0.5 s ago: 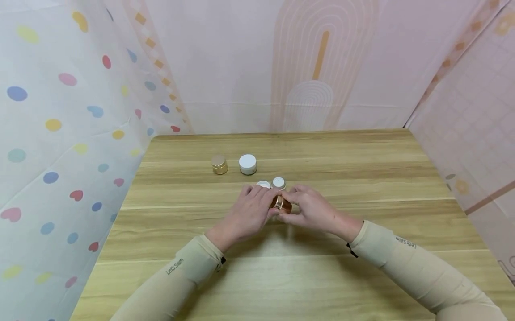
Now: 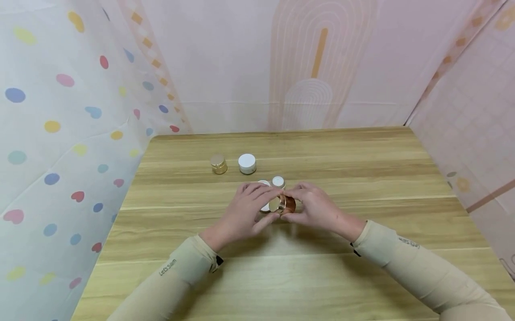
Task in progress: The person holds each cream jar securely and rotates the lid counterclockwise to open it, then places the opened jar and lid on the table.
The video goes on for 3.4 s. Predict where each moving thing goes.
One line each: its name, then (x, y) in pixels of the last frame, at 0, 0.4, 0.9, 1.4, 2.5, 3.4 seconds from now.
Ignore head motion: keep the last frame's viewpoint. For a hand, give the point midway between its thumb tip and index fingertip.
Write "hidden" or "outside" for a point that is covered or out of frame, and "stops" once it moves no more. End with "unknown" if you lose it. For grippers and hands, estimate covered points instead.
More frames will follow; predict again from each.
amber-gold cream jar: (288, 204) (287, 206) (290, 207) (290, 209) (293, 216) (285, 217)
gold lid with white lining: (277, 204) (275, 205) (277, 206) (276, 208) (262, 214) (268, 219)
left hand: (269, 201) (265, 204) (265, 205) (267, 207) (251, 212) (254, 225)
right hand: (268, 204) (268, 206) (270, 209) (269, 210) (278, 216) (270, 222)

